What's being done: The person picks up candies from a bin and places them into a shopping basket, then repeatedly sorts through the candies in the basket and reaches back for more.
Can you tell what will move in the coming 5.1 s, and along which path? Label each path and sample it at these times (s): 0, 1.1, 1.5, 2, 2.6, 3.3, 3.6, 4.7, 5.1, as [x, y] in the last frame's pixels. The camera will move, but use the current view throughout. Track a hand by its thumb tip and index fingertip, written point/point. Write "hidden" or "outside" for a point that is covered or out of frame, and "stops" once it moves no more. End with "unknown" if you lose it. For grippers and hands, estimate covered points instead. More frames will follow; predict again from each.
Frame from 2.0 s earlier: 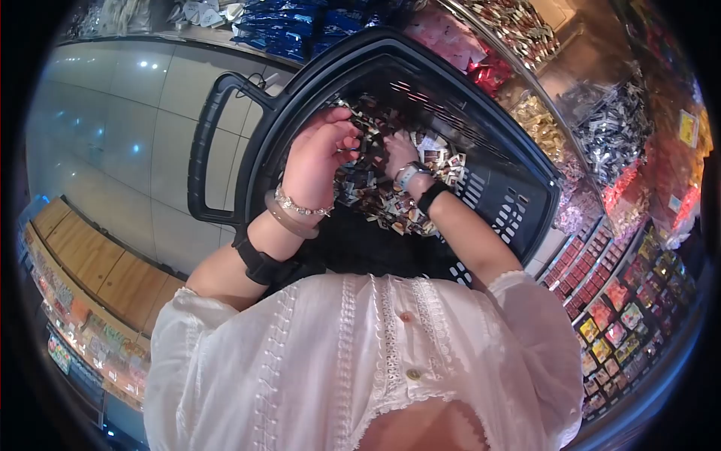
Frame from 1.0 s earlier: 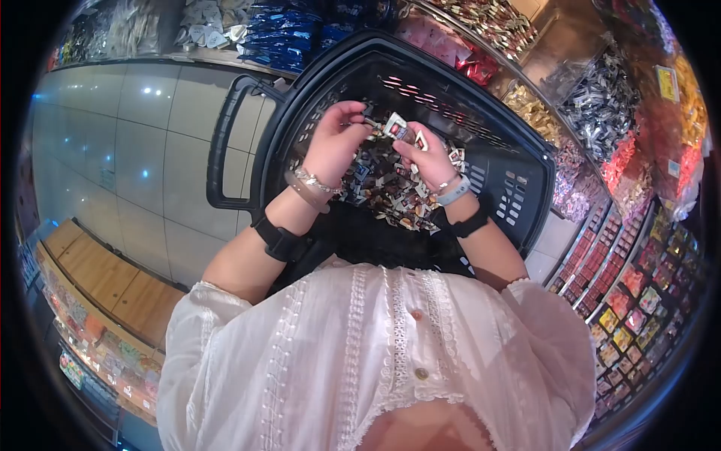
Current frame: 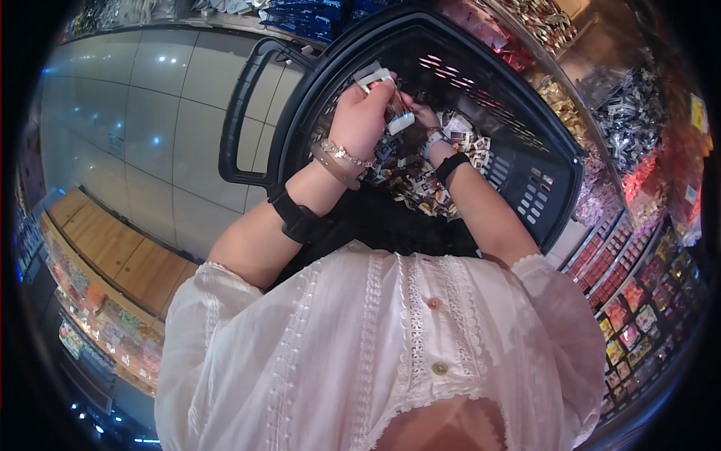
bunch of brown and cream wrapped candies: [386, 101] [418, 106] [407, 89] [527, 66] [588, 13] [582, 5] outside hidden hidden
left hand: [388, 80]/[400, 81] [415, 103]/[417, 90] [416, 102]/[415, 81] [417, 87]/[426, 68] [380, 70]/[405, 68] [386, 78]/[400, 76] [387, 81]/[400, 79] [393, 79]/[402, 78] [382, 87]/[388, 81]
right hand: [402, 102]/[398, 97] [432, 119]/[431, 103] [412, 117]/[416, 86] [521, 86]/[526, 56] [583, 18]/[596, 18] [577, 10]/[578, 2] outside outside [537, 96]/[510, 72]

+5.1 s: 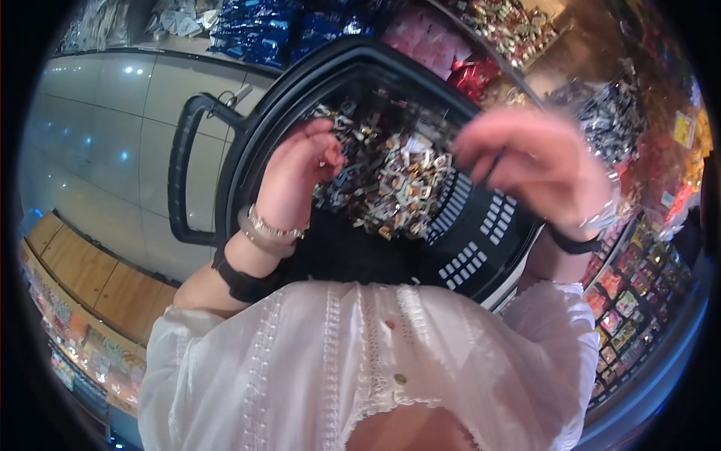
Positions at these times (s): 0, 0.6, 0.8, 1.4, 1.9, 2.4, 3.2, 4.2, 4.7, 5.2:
bunch of brown and cream wrapped candies: hidden hidden hidden [401, 217] [399, 210] [402, 206] [397, 225] [398, 188] [407, 199] [392, 194]
left hand: [320, 138]/[330, 126] [316, 135]/[325, 122] [332, 137]/[342, 126] [388, 218]/[394, 195] [387, 206]/[396, 180] [390, 213]/[397, 188] [387, 220]/[398, 206] [395, 199]/[401, 181] stops
right hand: [496, 161]/[464, 130] [326, 177]/[321, 159] [342, 185]/[341, 176] [398, 215]/[399, 199] [397, 226]/[403, 205] [398, 208]/[398, 198] [396, 240]/[405, 213] [392, 214]/[390, 199] [426, 227]/[429, 203] [399, 221]/[408, 206]

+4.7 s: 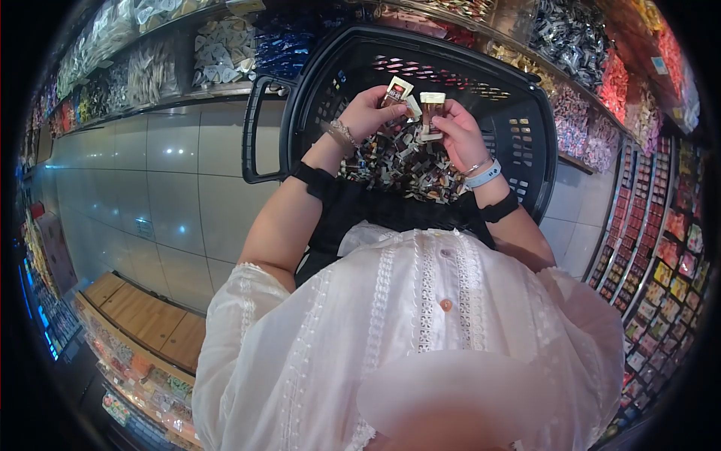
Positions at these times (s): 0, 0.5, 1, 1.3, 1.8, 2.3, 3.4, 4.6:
bunch of brown and cream wrapped candies: [412, 106] [401, 105] [406, 99] [406, 102] [413, 104] [413, 100] outside outside
left hand: [405, 107]/[405, 101] [403, 103]/[405, 100] [406, 115]/[410, 99] [394, 95]/[405, 94] [403, 112]/[410, 92] [409, 115]/[411, 85] [380, 89]/[375, 61] [339, 75]/[348, 67]
right hand: [433, 119]/[429, 104] [412, 122]/[415, 111] [416, 115]/[419, 103] [424, 113]/[420, 109] [434, 96]/[415, 94] [417, 103]/[419, 99] outside outside

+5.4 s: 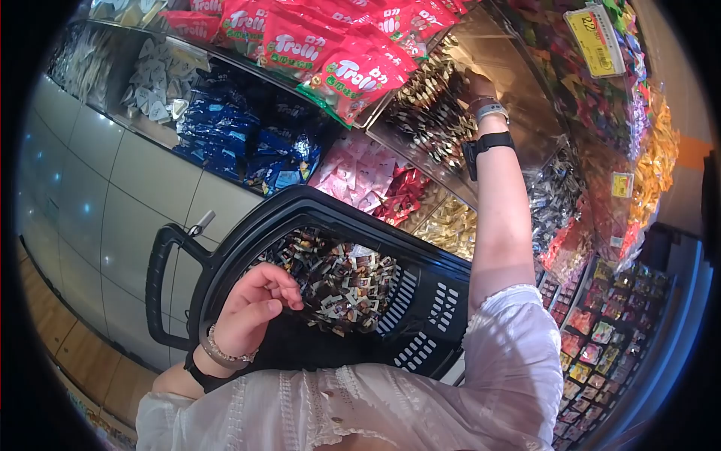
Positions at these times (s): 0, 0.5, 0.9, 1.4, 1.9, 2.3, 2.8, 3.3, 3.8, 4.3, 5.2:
bunch of brown and cream wrapped candies: hidden hidden hidden hidden hidden hidden hidden [367, 350] [402, 382] [405, 394] [388, 394]
left hand: [277, 306]/[288, 284] [279, 306]/[288, 287] [279, 305]/[289, 287] [279, 304]/[288, 289] [279, 293]/[287, 284] [262, 263]/[290, 281] [273, 264]/[295, 253] [352, 342]/[364, 317] [387, 392]/[389, 376] [378, 391]/[377, 381] [389, 395]/[383, 383]
right hand: [461, 68]/[461, 72] [456, 69]/[456, 66] [453, 74]/[452, 61] [449, 76]/[446, 61] [472, 76]/[478, 57] [360, 344]/[338, 318] [325, 306]/[318, 294] [366, 352]/[359, 333] [397, 396]/[405, 383] [427, 407]/[433, 392] [398, 404]/[411, 394]

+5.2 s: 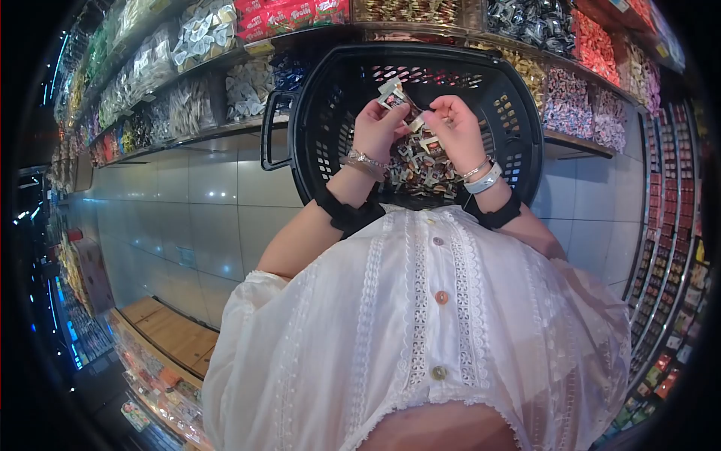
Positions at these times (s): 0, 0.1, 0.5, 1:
bunch of brown and cream wrapped candies: [407, 108] [411, 117] [421, 125] [427, 133]
left hand: [407, 108]/[401, 104] [409, 114]/[403, 109] [423, 130]/[417, 124] [425, 139]/[423, 131]
right hand: [423, 119]/[433, 111] [434, 111]/[440, 104] [459, 103]/[452, 96] [432, 128]/[430, 96]

